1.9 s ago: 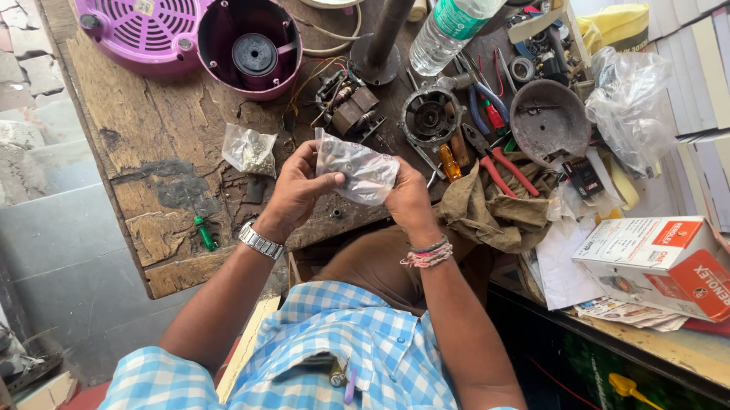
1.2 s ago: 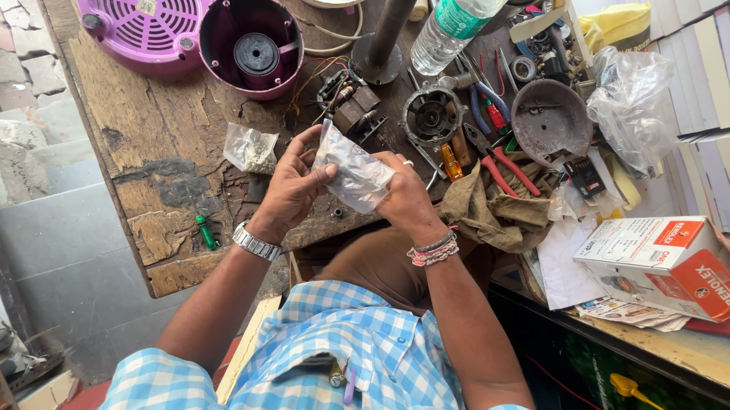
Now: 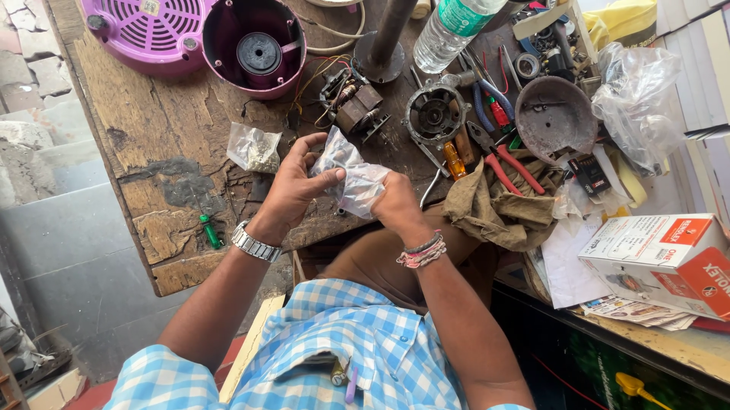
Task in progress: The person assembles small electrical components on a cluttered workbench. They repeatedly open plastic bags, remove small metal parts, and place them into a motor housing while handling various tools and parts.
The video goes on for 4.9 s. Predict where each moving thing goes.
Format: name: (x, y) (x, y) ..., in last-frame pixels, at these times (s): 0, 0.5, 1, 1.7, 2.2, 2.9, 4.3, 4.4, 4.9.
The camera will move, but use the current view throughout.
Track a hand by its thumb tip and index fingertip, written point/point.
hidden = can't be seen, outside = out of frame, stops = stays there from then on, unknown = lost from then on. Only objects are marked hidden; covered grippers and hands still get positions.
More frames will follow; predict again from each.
clear plastic bag of small metal parts: (351, 174) (355, 176) (340, 183) stops
small copper bushing: hidden hidden (353, 166) (398, 153) (399, 151) (394, 147) (386, 140) (394, 152) (368, 169)
left hand: (343, 171)/(330, 135) (332, 165)/(336, 152) (354, 208)/(335, 154) (376, 127)/(346, 71) (371, 120)/(342, 70) stops
right hand: (353, 195)/(357, 178) (362, 186)/(361, 162) (346, 173)/(347, 156) (401, 157)/(398, 151) (402, 157)/(398, 151) (388, 156)/(390, 146) (380, 148)/(387, 140) (388, 156)/(395, 149) (410, 170)/(410, 155)

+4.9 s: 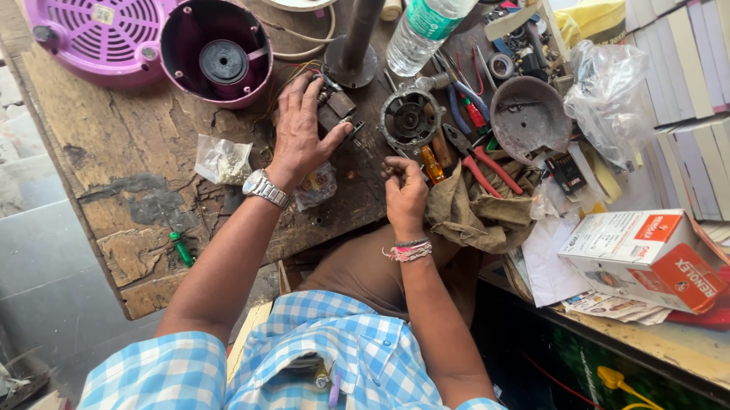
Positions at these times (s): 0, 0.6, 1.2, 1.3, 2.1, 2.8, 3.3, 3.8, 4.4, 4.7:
clear plastic bag of small metal parts: (316, 187) (316, 187) (316, 187) (316, 187) (316, 187) (309, 171) (321, 198) (330, 178) (330, 180) (330, 187)
small copper bushing: (387, 170) (374, 160) (365, 150) (365, 148) (377, 166) (379, 172) stops
left hand: (349, 126)/(319, 75) (349, 126)/(318, 74) (350, 126)/(318, 73) (350, 126)/(319, 74) (355, 138)/(319, 73) (298, 176)/(292, 177) (291, 190)/(287, 183) (288, 159)/(310, 145) (311, 168)/(314, 156) (311, 173)/(304, 161)
right hand: (390, 173)/(388, 158) (376, 163)/(375, 149) (363, 153)/(368, 143) (363, 152)/(365, 143) (372, 168)/(380, 157) (352, 183)/(356, 176) (348, 202)/(330, 188) (353, 210)/(351, 195) (325, 196)/(324, 179) (337, 191)/(346, 198)

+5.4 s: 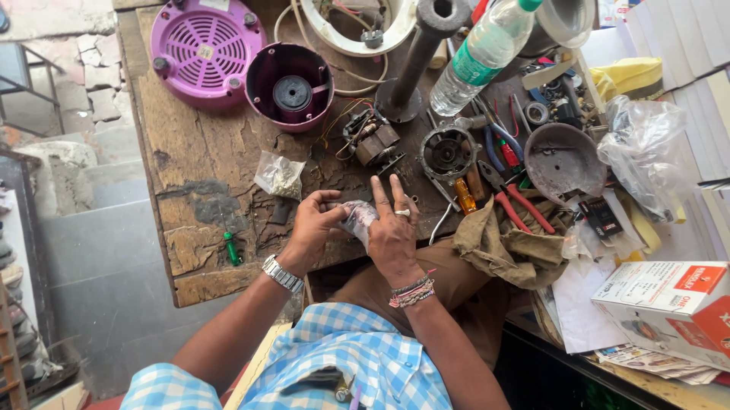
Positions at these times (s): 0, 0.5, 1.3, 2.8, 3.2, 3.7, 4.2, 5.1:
clear plastic bag of small metal parts: (358, 220) (349, 211) (352, 204) stops
small copper bushing: hidden hidden (408, 188) (401, 180) (401, 179) stops
left hand: (346, 207)/(340, 193) (338, 184)/(331, 173) (395, 168)/(366, 95) (388, 162)/(368, 106) (388, 161)/(368, 106) (390, 161)/(369, 104) (389, 161)/(367, 105) (390, 171)/(365, 104)
right hand: (371, 222)/(375, 222) (356, 204)/(360, 193) (406, 192)/(415, 182) (397, 186)/(408, 181) (392, 182)/(408, 174) (387, 186)/(408, 177) (392, 174)/(405, 184) (398, 169)/(403, 179)

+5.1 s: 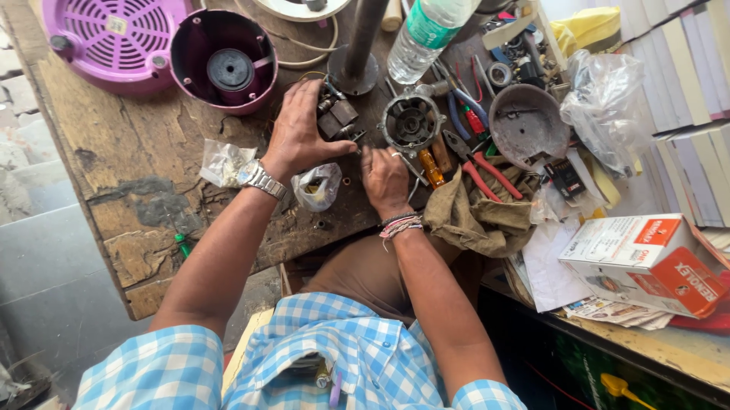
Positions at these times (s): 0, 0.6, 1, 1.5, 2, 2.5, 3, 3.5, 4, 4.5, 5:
small copper bushing: (364, 150) (365, 156) (369, 160) (385, 168) (373, 166) (373, 165) (364, 156) (364, 156) (364, 157) (364, 156) (372, 165)
right hand: (361, 145)/(368, 155) (360, 161)/(372, 150) (363, 164)/(374, 156) (381, 174)/(386, 159) (371, 173)/(378, 161) (369, 169)/(377, 155) (357, 159)/(371, 149) (355, 158)/(371, 150) (359, 163)/(372, 150) (360, 163)/(371, 151) (366, 167)/(377, 157)

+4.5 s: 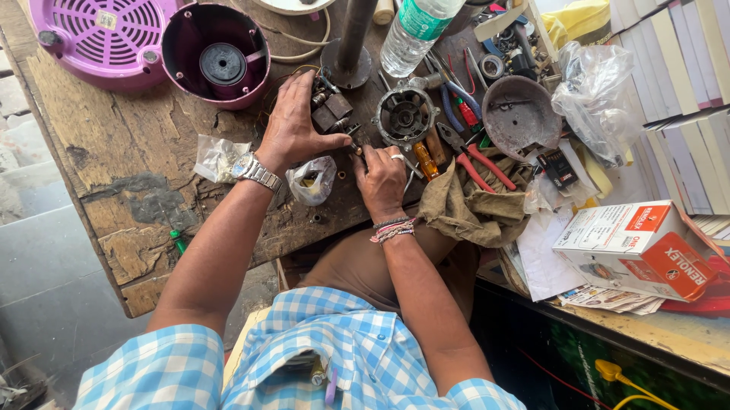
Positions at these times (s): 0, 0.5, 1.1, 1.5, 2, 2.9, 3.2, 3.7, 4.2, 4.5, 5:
clear plastic bag of small metal parts: (311, 181) (311, 181) (311, 181) (308, 176) (329, 182) (331, 178) (325, 182) (322, 186) (322, 191) (326, 194) (329, 189)
small copper bushing: (358, 150) (367, 159) (384, 168) stops
left hand: (351, 144)/(312, 64) (353, 141)/(311, 62) (295, 127)/(274, 93) (269, 188)/(270, 180) (297, 174)/(316, 169) (304, 174)/(313, 167) (303, 176)/(309, 173) (298, 175)/(303, 175) (301, 182)/(301, 181) (309, 183)/(304, 181) (314, 180)/(310, 180)
right hand: (355, 157)/(366, 145) (361, 162)/(372, 151) (379, 173)/(388, 155) (306, 186)/(316, 168) (365, 198)/(349, 187) (340, 187)/(341, 173) (330, 189)/(332, 176) (322, 189)/(327, 174) (317, 196)/(326, 178) (320, 197)/(322, 183) (330, 186)/(329, 176)

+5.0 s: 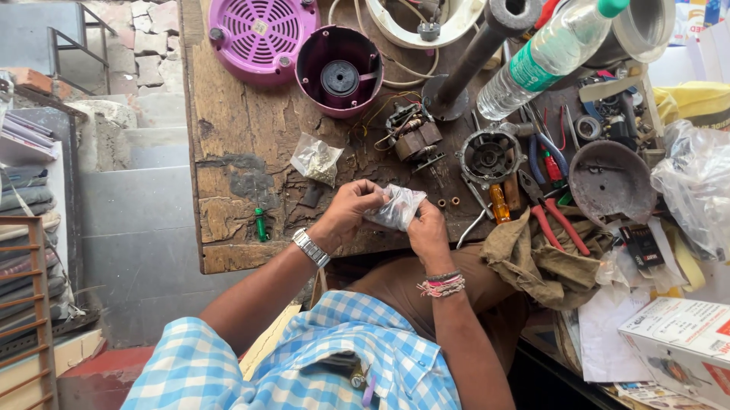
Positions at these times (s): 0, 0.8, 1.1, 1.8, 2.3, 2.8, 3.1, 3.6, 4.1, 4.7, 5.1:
clear plastic bag of small metal parts: (396, 207) (392, 203) (385, 201) (376, 197) (373, 197) (369, 190) (370, 183) (370, 182) (374, 182) (374, 200) (374, 200)
small copper bushing: hidden hidden hidden hidden hidden hidden hidden hidden hidden (417, 203) (442, 197)
left hand: (385, 196)/(381, 195) (381, 205)/(380, 191) (373, 207)/(381, 187) (355, 208)/(354, 195) (352, 206)/(358, 195) (352, 208)/(353, 195) (353, 210)/(350, 197) (348, 215)/(353, 198) (350, 215)/(357, 200) (360, 190)/(365, 173) (425, 143)/(409, 90)
right hand: (398, 205)/(398, 196) (399, 202)/(404, 196) (393, 202)/(395, 191) (417, 194)/(416, 186) (377, 195)/(378, 183) (369, 198)/(370, 199) (369, 197)/(370, 195) (363, 198)/(361, 203) (368, 201)/(367, 204) (429, 197)/(425, 199) (440, 192)/(451, 187)

